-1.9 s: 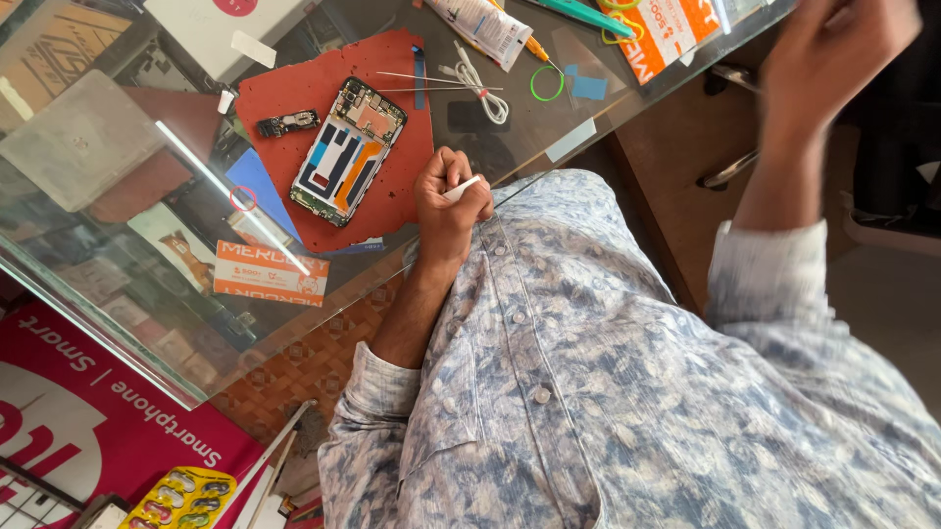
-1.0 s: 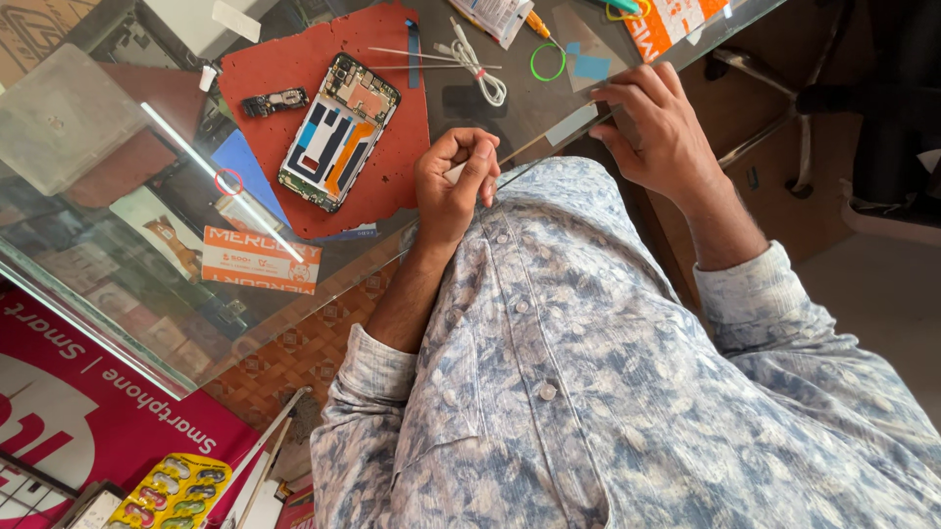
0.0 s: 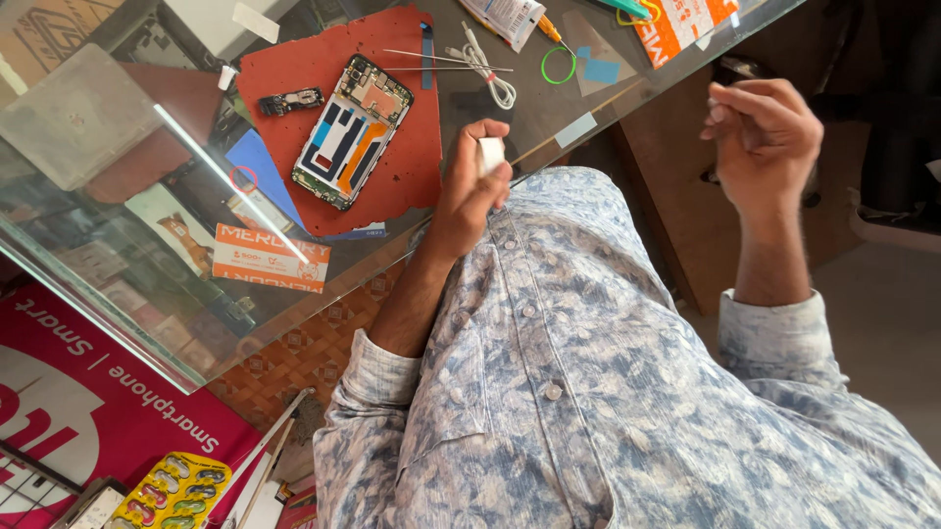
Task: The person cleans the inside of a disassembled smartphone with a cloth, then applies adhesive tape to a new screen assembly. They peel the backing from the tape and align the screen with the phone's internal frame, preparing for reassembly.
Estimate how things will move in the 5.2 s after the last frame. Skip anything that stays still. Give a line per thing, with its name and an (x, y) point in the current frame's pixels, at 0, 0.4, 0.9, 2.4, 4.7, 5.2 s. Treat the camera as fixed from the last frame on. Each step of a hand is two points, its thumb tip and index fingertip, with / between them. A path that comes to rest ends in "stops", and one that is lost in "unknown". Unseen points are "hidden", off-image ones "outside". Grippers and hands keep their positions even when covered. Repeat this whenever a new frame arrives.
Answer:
white adhesive tape strip: (575, 129) (575, 129) (575, 129) (577, 143) (685, 75) (654, 77)
white tape roll: (491, 154) (522, 218) (534, 90) hidden hidden hidden
left hand: (502, 159)/(506, 135) (539, 220)/(531, 216) (576, 103)/(513, 60) (357, 161)/(370, 167) unknown
right hand: (715, 100)/(717, 82) (683, 123)/(690, 134) (657, 155)/(651, 129) (584, 158)/(594, 129) (689, 74)/(696, 51) (670, 59)/(691, 58)

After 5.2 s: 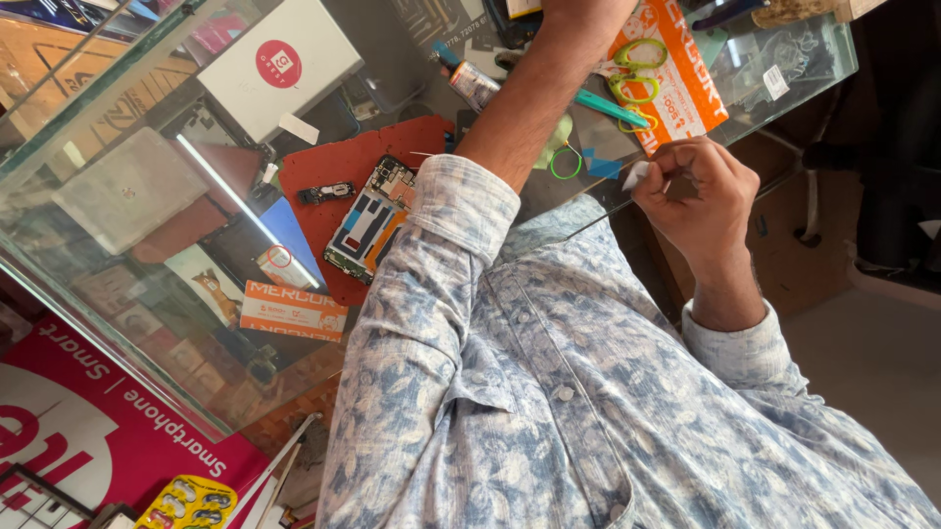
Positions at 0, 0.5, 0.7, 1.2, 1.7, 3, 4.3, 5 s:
green phone screen assembly: hidden (605, 9) (534, 180) (430, 311) (450, 283) (501, 315) (499, 314) (492, 321)
white adhesive tape strip: (637, 175) (624, 168) (631, 206) (511, 256) (514, 279) (502, 251) (504, 245) (497, 251)
light green cloth: (556, 141) (556, 141) (531, 90) (488, 174) stops
right hand: (651, 161)/(668, 162) (650, 173)/(692, 168) (650, 206)/(660, 204) (531, 262)/(532, 261) (518, 276)/(533, 286) (545, 259)/(527, 230) (532, 249)/(542, 237) (530, 253)/(541, 240)

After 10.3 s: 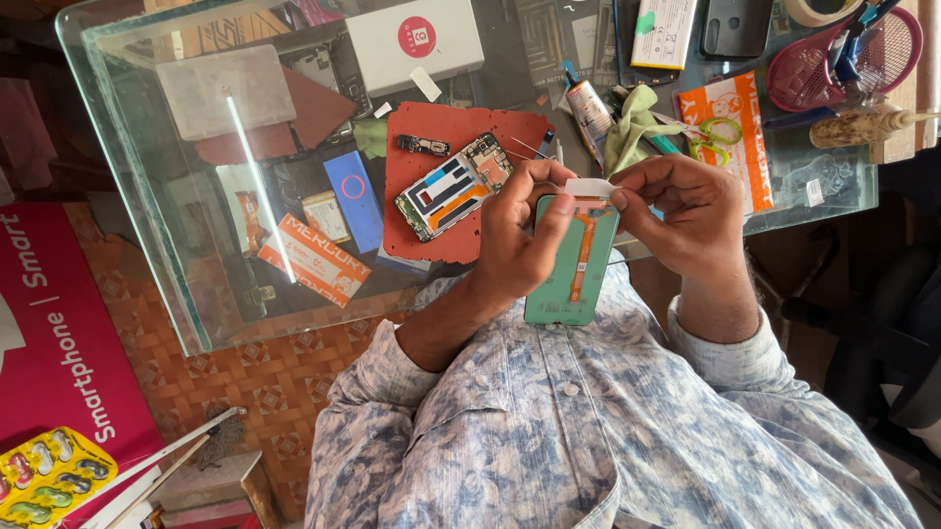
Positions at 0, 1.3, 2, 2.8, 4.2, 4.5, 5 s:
white adhesive tape strip: (590, 187) (599, 190) (601, 188) (607, 192) (609, 197) (602, 198) (607, 192)
left hand: (565, 199)/(568, 185) (574, 196)/(576, 194) (590, 200)/(591, 187) (593, 198)/(592, 194) (594, 202)/(595, 195) (590, 210)/(598, 186) (578, 199)/(578, 192)

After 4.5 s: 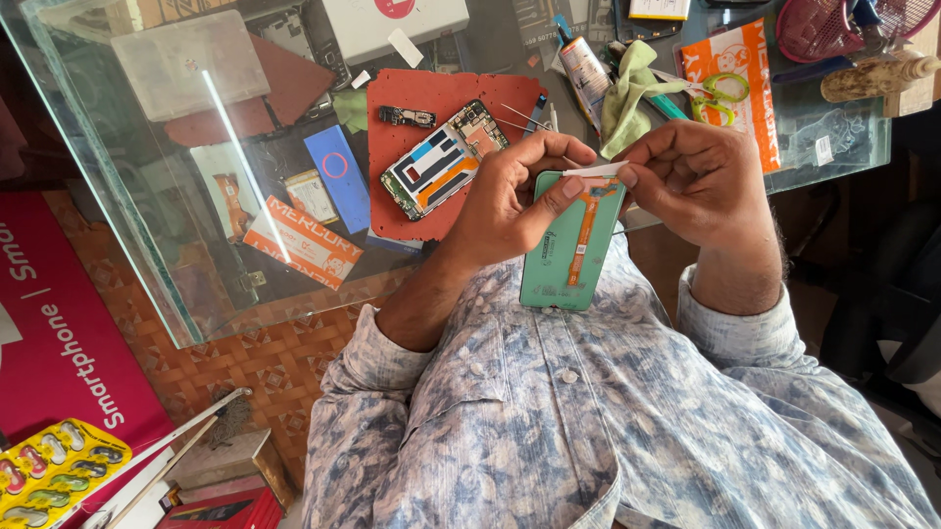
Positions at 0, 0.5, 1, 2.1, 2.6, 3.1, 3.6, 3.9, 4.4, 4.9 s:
white adhesive tape strip: (594, 170) (599, 164) (601, 169) (594, 196) (609, 167) (614, 171) (613, 174) (613, 173) (613, 172) (606, 164)
left hand: (581, 185)/(589, 157) (568, 173)/(568, 165) (584, 180)/(588, 164) (573, 208)/(591, 176) (603, 194)/(611, 163) (607, 195)/(608, 163) (604, 194)/(604, 166) (602, 193)/(601, 168) (588, 178)/(591, 169) (588, 170)/(587, 165)
right hand: (626, 173)/(628, 166) (629, 171)/(631, 164) (632, 176)/(633, 164) (613, 201)/(622, 191) (630, 169)/(637, 174) (634, 176)/(648, 177) (634, 178)/(645, 177) (633, 178)/(643, 176) (633, 178)/(643, 170) (624, 172)/(633, 165)

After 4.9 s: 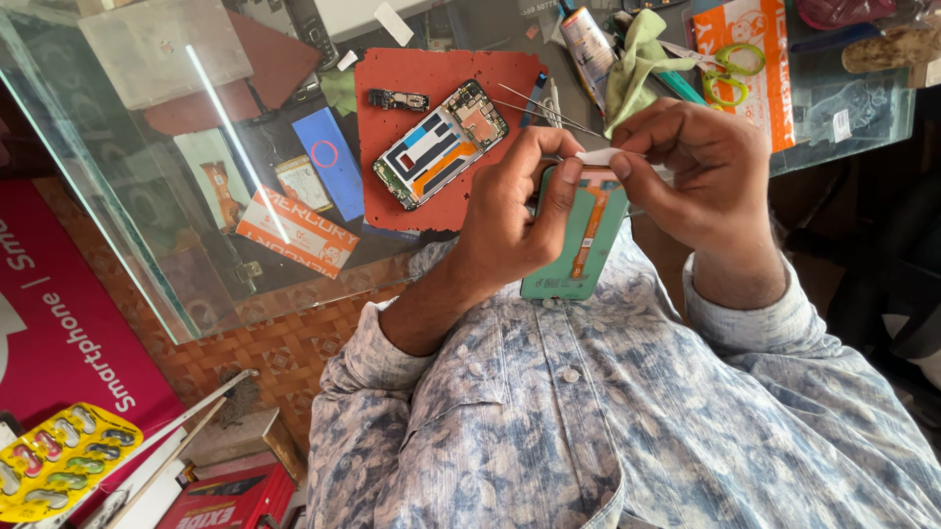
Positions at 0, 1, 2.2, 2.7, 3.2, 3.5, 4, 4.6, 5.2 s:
green phone screen assembly: (575, 232) (548, 231) (552, 231) (556, 233) stops
white adhesive tape strip: (598, 156) (555, 151) (564, 152) (567, 160) (574, 156) (571, 159) stops
left hand: (578, 164)/(577, 158) (519, 163)/(520, 157) (533, 165)/(528, 158) (530, 169)/(537, 164) (544, 168)/(540, 165) (541, 171)/(539, 166) (516, 168)/(519, 156) (539, 171)/(533, 170) (545, 174)/(541, 163)
right hand: (618, 163)/(628, 156) (597, 154)/(575, 138) (596, 153)/(596, 143) (605, 160)/(602, 149) (612, 159)/(604, 147) (633, 163)/(605, 139) (607, 165)/(604, 155) stops

